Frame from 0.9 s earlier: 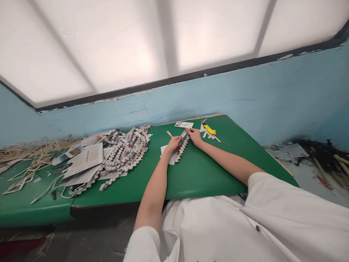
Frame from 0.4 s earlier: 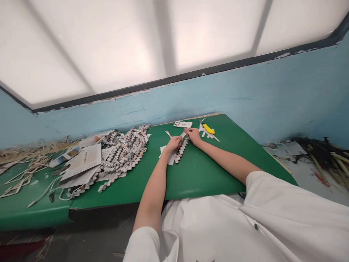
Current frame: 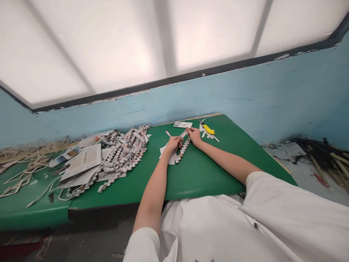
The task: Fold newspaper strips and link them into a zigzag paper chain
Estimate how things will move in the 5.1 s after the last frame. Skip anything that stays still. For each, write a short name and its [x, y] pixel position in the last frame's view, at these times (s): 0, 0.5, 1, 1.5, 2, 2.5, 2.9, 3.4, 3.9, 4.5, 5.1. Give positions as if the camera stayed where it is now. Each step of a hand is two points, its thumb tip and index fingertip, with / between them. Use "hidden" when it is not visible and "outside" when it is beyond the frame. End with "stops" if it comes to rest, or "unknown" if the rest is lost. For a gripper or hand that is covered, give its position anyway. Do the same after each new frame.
left hand: [183, 135]/[183, 141] [176, 133]/[178, 131] [176, 133]/[180, 133] [183, 135]/[183, 136] [182, 136]/[182, 137] unknown
right hand: [186, 127]/[186, 133] [186, 129]/[185, 130] [189, 129]/[187, 130] [186, 131]/[183, 130] [183, 130]/[183, 133] [182, 130]/[184, 135] [181, 132]/[183, 138] [182, 131]/[184, 136] stops

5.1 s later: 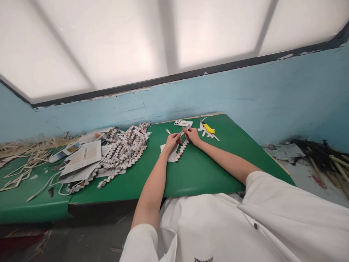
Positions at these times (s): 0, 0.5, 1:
right hand: [183, 128]/[186, 134] [185, 127]/[185, 126] [186, 127]/[186, 128]

